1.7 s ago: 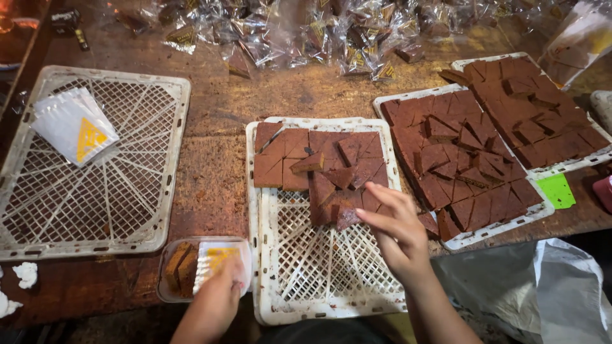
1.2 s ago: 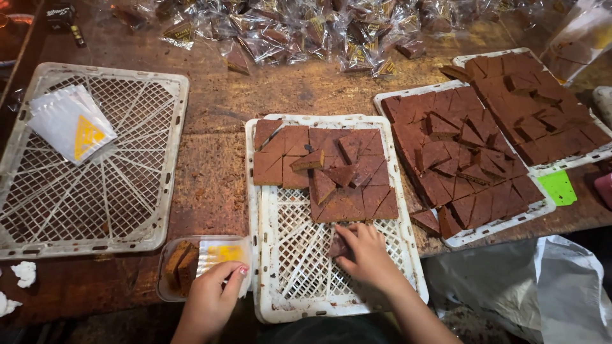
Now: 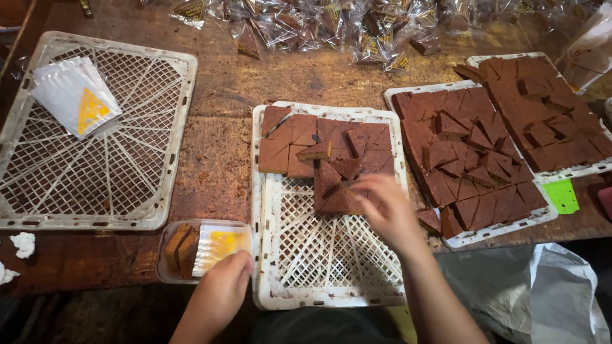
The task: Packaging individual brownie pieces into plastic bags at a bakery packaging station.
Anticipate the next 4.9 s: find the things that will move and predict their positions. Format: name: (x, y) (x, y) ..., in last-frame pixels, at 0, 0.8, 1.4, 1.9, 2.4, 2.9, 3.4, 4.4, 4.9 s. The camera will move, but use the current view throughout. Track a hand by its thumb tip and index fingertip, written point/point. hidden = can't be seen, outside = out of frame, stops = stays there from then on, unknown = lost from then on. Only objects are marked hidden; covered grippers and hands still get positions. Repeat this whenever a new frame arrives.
triangular brownie piece: hidden hidden (321, 221) (326, 236) stops
triangular brownie piece: (328, 179) (328, 179) (328, 179) (315, 173) (313, 195) (313, 195) (316, 209) (304, 247) hidden
triangular brownie piece: (346, 167) (346, 167) (346, 167) (343, 159) (268, 251) hidden hidden hidden hidden
left hand: (244, 272)/(248, 276) (243, 266)/(244, 271) (243, 264)/(245, 270) (238, 266)/(247, 268) (252, 255)/(263, 226) (248, 274)/(238, 280) (249, 268)/(246, 261) (285, 285)/(311, 271) (245, 274)/(252, 264)
right hand: (358, 200)/(352, 188) (330, 196)/(333, 181) (319, 202)/(323, 195) (310, 185)/(318, 169) (275, 262)/(260, 250) (298, 196)/(300, 169) (331, 209)/(321, 203) (305, 249)/(285, 234) (293, 210)/(298, 200)

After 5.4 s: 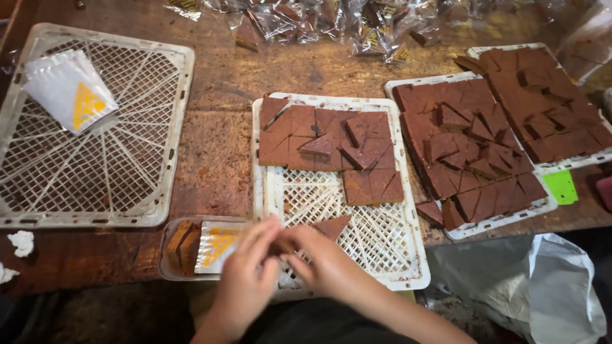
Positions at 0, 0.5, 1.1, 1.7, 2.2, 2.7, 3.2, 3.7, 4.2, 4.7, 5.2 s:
triangular brownie piece: (332, 227) (332, 227) (329, 245) (312, 254) hidden hidden hidden hidden hidden hidden hidden
triangular brownie piece: hidden hidden (355, 192) (355, 192) (355, 192) (355, 192) (302, 198) (271, 238) (304, 83) hidden hidden
triangular brownie piece: hidden hidden (364, 182) (364, 182) (364, 182) (364, 182) (364, 182) (364, 182) (364, 182) (310, 210) (319, 225)
triangular brownie piece: hidden hidden (395, 192) (395, 192) (393, 191) (353, 217) stops
clear plastic bag with yellow logo: hidden hidden hidden hidden hidden (228, 243) (226, 232) (238, 228) (310, 87) hidden hidden
clear plastic bag with yellow logo: hidden hidden hidden hidden hidden hidden hidden hidden (224, 229) (228, 229) (320, 232)
left hand: (267, 256)/(279, 225) (250, 266)/(243, 269) (250, 268)/(270, 259) (293, 285)/(316, 267) (249, 259)/(253, 262) (251, 253)/(251, 265) (247, 245)/(251, 250) (257, 244)/(266, 215) (252, 250)/(254, 242) (241, 251)/(256, 236) (281, 260)/(296, 242)
right hand: (286, 258)/(275, 242) (357, 208)/(339, 183) (326, 259)/(315, 231) (317, 256)/(294, 255) (401, 186)/(410, 182) (364, 194)/(361, 187) (319, 204)/(315, 198) (298, 259)/(273, 244) (339, 183)/(357, 139) (312, 224)/(305, 197) (328, 226)/(306, 220)

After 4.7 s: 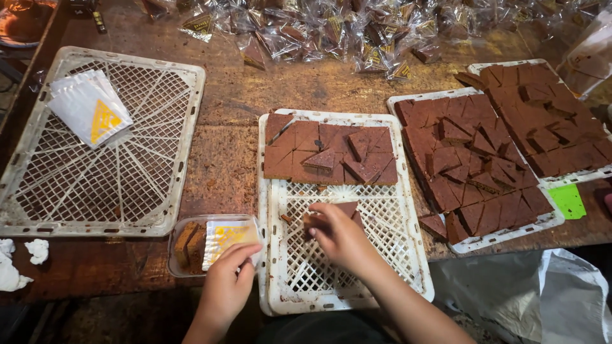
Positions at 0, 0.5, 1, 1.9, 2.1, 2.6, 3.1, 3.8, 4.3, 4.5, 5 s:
triangular brownie piece: (360, 171) (360, 171) (360, 171) (360, 171) (360, 171) (360, 171) (360, 171) (360, 171) (355, 182) (337, 209) (327, 239)
triangular brownie piece: (314, 223) (323, 238) hidden hidden hidden hidden hidden hidden hidden hidden hidden
triangular brownie piece: (354, 232) (355, 233) (356, 234) (334, 234) (287, 241) hidden hidden hidden hidden hidden hidden
triangular brownie piece: (346, 209) (346, 209) (346, 209) (346, 209) (346, 209) (334, 201) (337, 240) (330, 243) hidden hidden hidden
clear plastic bag with yellow logo: (234, 241) (323, 245) hidden hidden hidden hidden hidden hidden hidden hidden hidden
clear plastic bag with yellow logo: hidden hidden hidden hidden hidden (232, 241) (234, 241) (323, 250) hidden hidden hidden
left hand: (246, 263)/(261, 247) (285, 272)/(299, 255) (250, 258)/(253, 254) (253, 265)/(267, 232) (293, 280)/(317, 242) (260, 261)/(253, 263) (254, 256)/(259, 253) (283, 263)/(296, 248) (246, 265)/(254, 258) (268, 260)/(277, 231) (289, 288)/(304, 268)
right hand: (316, 236)/(309, 210) (331, 239)/(309, 232) (340, 244)/(353, 232) (356, 246)/(344, 233) (307, 259)/(311, 250) (329, 199)/(327, 178) (331, 249)/(343, 238) (342, 242)/(309, 225) (355, 196)/(359, 180) (345, 219)/(344, 209) (342, 243)/(338, 243)

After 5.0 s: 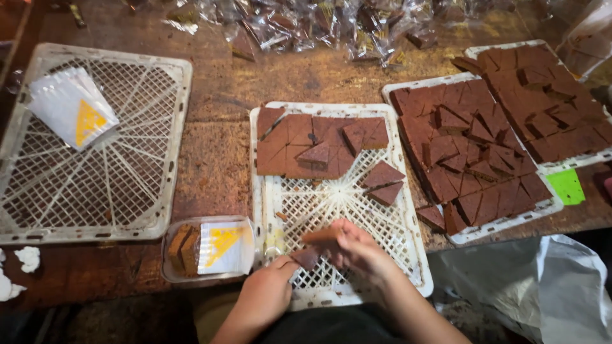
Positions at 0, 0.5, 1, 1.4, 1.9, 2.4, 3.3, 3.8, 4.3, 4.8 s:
triangular brownie piece: (315, 155) (315, 155) (315, 155) (315, 155) (315, 155) (315, 155) (315, 155) (315, 155) (305, 179) (295, 205)
triangular brownie piece: (320, 236) (296, 205) hidden hidden hidden hidden hidden hidden hidden hidden
triangular brownie piece: (306, 257) (308, 255) (309, 253) (294, 265) (273, 280) (297, 223) hidden hidden hidden hidden
triangular brownie piece: hidden hidden hidden hidden hidden hidden (274, 254) (273, 252) (306, 156) hidden
clear plastic bag with yellow logo: hidden (222, 249) (185, 238) (199, 246) (254, 266) (302, 240) hidden hidden hidden hidden
left hand: (286, 285)/(300, 264) (299, 275)/(315, 248) (190, 266)/(188, 248) (203, 283)/(211, 253) (255, 286)/(273, 240) (310, 298)/(331, 273) (263, 247)/(251, 241) (255, 260)/(271, 226) (256, 260)/(252, 248) (240, 260)/(248, 238)
right hand: (335, 239)/(332, 239) (319, 220)/(316, 229) (306, 206)/(303, 207) (268, 223)/(269, 219) (297, 282)/(270, 278) (308, 239)/(312, 222) (297, 267)/(283, 254) (294, 264)/(273, 256) (316, 181)/(317, 138) (311, 211)/(309, 212)

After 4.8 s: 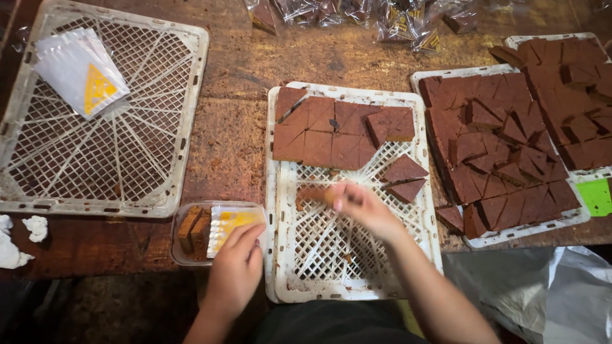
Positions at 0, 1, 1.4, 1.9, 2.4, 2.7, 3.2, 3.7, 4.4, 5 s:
triangular brownie piece: (379, 127) (380, 133) (422, 149) (373, 206) (362, 216) hidden hidden hidden hidden hidden
triangular brownie piece: (404, 169) (404, 169) (404, 169) (390, 184) (374, 199) (364, 208) (298, 232) (341, 247) hidden hidden
triangular brownie piece: (406, 190) (406, 190) (406, 190) (406, 190) (406, 190) (406, 190) (406, 190) (406, 190) (367, 236) (305, 246)
left hand: (253, 247)/(262, 225) (249, 249)/(248, 254) (251, 247)/(266, 232) (274, 258)/(289, 224) (289, 250)/(289, 239) (261, 251)/(264, 247) (276, 249)/(283, 209) (293, 259)/(309, 240) (272, 259)/(288, 222) (295, 256)/(312, 219)
right hand: (333, 205)/(329, 205) (364, 146)/(382, 124) (421, 149)/(432, 145) (377, 214)/(383, 207) (386, 227)/(356, 199) (356, 216)/(372, 201) (326, 256)/(311, 221) (353, 237)/(326, 236) (379, 249)/(368, 227) (334, 263)/(324, 258)

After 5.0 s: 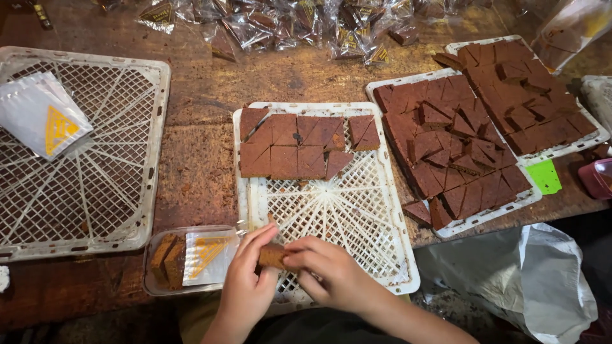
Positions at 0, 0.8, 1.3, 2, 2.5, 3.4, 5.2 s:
triangular brownie piece: (338, 163) (336, 161) (281, 233) hidden hidden hidden hidden
triangular brownie piece: (361, 130) (361, 130) (361, 130) (336, 187) (320, 222) (290, 113) hidden
left hand: (266, 267)/(278, 228) (231, 276)/(238, 277) (230, 271)/(245, 245) (240, 275)/(234, 275) (249, 267)/(252, 259) (237, 277)/(244, 260) (234, 285)/(233, 278)
right hand: (300, 267)/(289, 264) (324, 172)/(339, 156) (294, 236)/(272, 232) (341, 150)/(337, 96) (320, 227)/(324, 214) (338, 215)/(328, 176) (327, 200)/(344, 182)

